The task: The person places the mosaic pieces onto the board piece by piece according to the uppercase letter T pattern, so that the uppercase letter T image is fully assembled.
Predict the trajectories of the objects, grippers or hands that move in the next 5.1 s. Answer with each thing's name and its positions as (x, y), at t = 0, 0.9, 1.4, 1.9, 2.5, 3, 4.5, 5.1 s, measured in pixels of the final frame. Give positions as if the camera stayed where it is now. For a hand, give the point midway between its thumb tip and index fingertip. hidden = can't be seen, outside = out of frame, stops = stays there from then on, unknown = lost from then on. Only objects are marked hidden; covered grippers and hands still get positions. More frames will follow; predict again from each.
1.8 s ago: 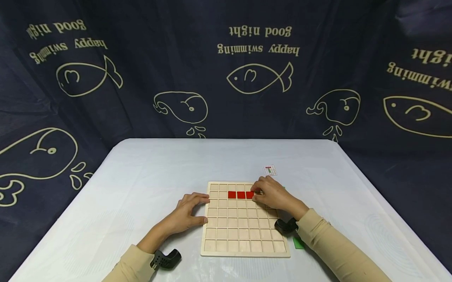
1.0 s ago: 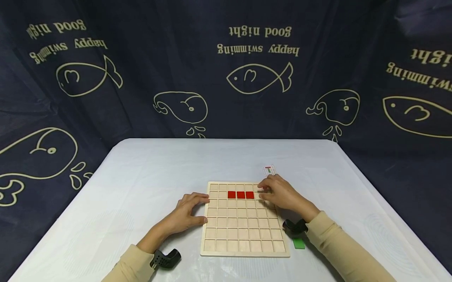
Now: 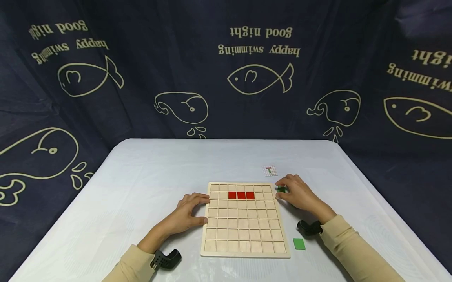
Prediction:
green square mosaic tile: (281, 190) (281, 190) (281, 190) (281, 190) (282, 190) (280, 189) (260, 194) (249, 198)
right hand: (278, 191) (283, 191) (285, 191) (286, 192) (286, 192) (285, 191) (264, 196) (253, 200)

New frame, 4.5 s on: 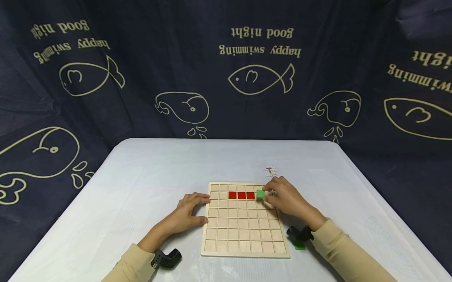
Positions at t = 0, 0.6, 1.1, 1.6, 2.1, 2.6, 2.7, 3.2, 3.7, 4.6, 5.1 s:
green square mosaic tile: (261, 193) (250, 198) (245, 201) (243, 202) stops
right hand: (264, 196) (253, 200) (248, 202) (246, 204) (245, 205) (245, 205) (245, 205) (248, 202) (259, 199) (280, 199) (288, 200)

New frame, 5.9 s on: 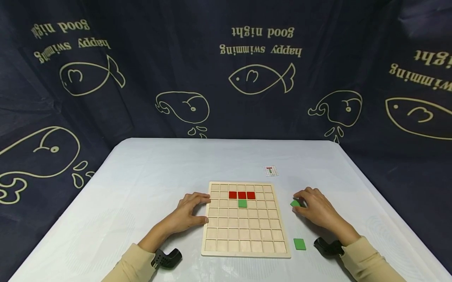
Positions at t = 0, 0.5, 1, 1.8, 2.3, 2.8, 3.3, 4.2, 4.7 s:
green square mosaic tile: (296, 204) (296, 204) (297, 204) (297, 203) (291, 203) (282, 202) (271, 202) (255, 204) (248, 207)
right hand: (296, 204) (298, 205) (302, 207) (303, 207) (297, 205) (287, 204) (275, 205) (259, 207) (252, 210)

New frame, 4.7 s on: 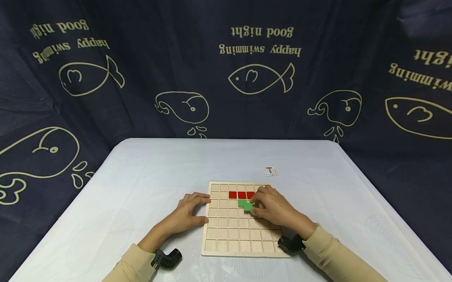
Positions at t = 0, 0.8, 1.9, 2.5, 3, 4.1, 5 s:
right hand: (252, 210) (247, 214) (248, 214) (258, 207) (269, 207) (291, 224) (301, 242)

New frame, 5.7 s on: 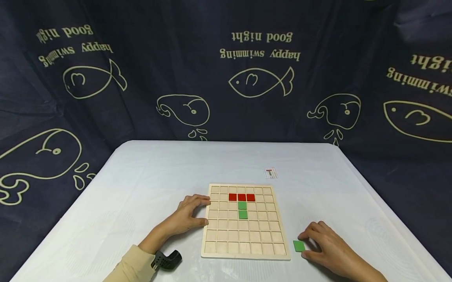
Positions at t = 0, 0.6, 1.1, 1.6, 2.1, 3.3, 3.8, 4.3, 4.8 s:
green square mosaic tile: (299, 246) (299, 246) (297, 243) (289, 235) (275, 230) (249, 222) (245, 224) stops
right hand: (302, 250) (303, 249) (301, 246) (294, 238) (279, 232) (253, 224) (248, 226) stops

